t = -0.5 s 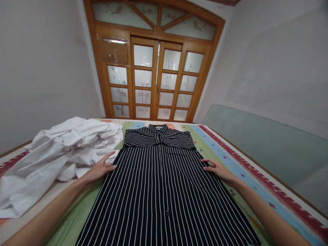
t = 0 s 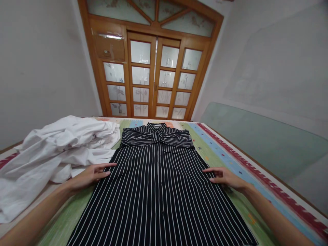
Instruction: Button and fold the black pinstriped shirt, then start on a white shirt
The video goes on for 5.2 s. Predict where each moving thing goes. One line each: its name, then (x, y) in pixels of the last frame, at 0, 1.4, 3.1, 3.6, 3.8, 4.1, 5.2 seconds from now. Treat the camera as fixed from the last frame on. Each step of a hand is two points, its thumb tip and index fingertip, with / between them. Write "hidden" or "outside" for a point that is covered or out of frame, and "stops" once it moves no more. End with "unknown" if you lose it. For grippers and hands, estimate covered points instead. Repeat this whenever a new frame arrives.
black pinstriped shirt: (159, 176) (159, 173) (157, 181) (157, 183) stops
right hand: (209, 180)/(202, 173) (207, 157)/(207, 157) (203, 161)/(205, 161) (206, 168)/(207, 161) (207, 167)/(207, 161) (207, 165)/(208, 159) (213, 181)/(211, 171)

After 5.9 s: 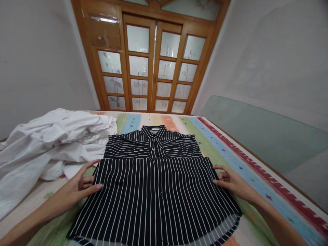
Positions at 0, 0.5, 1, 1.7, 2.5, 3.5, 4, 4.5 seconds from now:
black pinstriped shirt: (155, 181) (154, 177) (154, 157) (153, 156) (153, 158) stops
right hand: (213, 180)/(211, 170) (215, 167)/(216, 166) unknown

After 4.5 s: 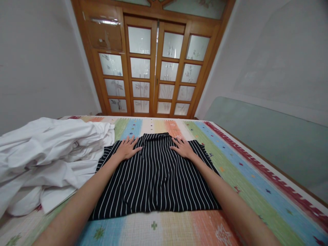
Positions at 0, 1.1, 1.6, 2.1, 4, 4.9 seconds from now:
black pinstriped shirt: (154, 174) (155, 173) (157, 172) (158, 174) (159, 183) (157, 177)
left hand: (141, 148)/(138, 139) (118, 165)/(118, 155) (104, 179)/(104, 173) (108, 178)/(109, 171) (79, 224)/(84, 197) (115, 151)/(112, 152)

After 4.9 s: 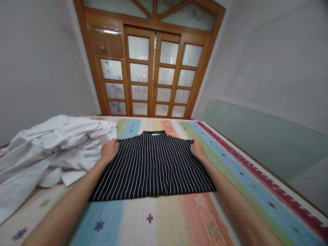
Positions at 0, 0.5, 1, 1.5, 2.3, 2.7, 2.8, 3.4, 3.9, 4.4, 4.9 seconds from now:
left hand: (118, 143)/(115, 145) (113, 144)/(110, 145) (118, 141)/(119, 140) (123, 141)/(122, 141) (122, 141)/(124, 141) (124, 142)/(123, 143) (124, 142)/(123, 143) (125, 142)/(123, 143) (125, 139)/(124, 141) (124, 138)/(123, 139) (124, 137)/(123, 137)
right hand: (192, 145)/(192, 142) (194, 146)/(192, 143) (188, 140)/(186, 141) (183, 140)/(182, 142) (186, 140)/(185, 142) (185, 141)/(185, 142) (185, 141)/(185, 141) (185, 141)/(184, 141) (185, 140)/(185, 141) stops

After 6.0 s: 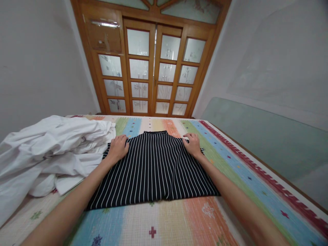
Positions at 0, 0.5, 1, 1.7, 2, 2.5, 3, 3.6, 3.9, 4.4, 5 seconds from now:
left hand: (127, 143)/(128, 141) (114, 206)/(129, 192) (88, 202)/(113, 191) (163, 183)/(162, 167) (166, 192)/(165, 169) (167, 198)/(165, 170) (169, 203)/(164, 166) (180, 201)/(171, 167) (175, 192)/(170, 166) (167, 176)/(165, 162) (155, 164)/(151, 152)
right hand: (185, 140)/(183, 138) (196, 198)/(187, 188) (221, 187)/(204, 181) (170, 179)/(167, 164) (165, 187)/(166, 164) (181, 180)/(179, 163) (195, 182)/(196, 165) (199, 188)/(205, 169) (202, 194)/(203, 170) (172, 197)/(167, 169) (176, 189)/(168, 173)

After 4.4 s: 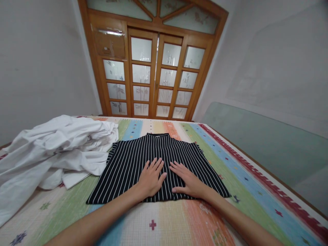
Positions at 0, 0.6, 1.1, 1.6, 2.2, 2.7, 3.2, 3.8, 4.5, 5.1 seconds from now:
black pinstriped shirt: (157, 167) (158, 168) (157, 168) (157, 168) (157, 169) (157, 169) (156, 169) (160, 169) (170, 172) (171, 176)
left hand: (167, 174)/(165, 162) (156, 163)/(152, 152) (153, 162)/(153, 153) (154, 164)/(153, 154) (137, 155)/(132, 147) (157, 155)/(153, 148) (160, 160)/(155, 149) (172, 183)/(167, 162) (162, 200)/(168, 170) (174, 181)/(172, 167)
right hand: (172, 194)/(168, 168) (176, 186)/(168, 171) (160, 197)/(154, 173) (160, 160)/(159, 150) (183, 149)/(188, 144) (153, 148)/(151, 145) (149, 144)/(149, 137) (150, 141)/(155, 136) (165, 143)/(172, 137) (168, 146)/(169, 140)

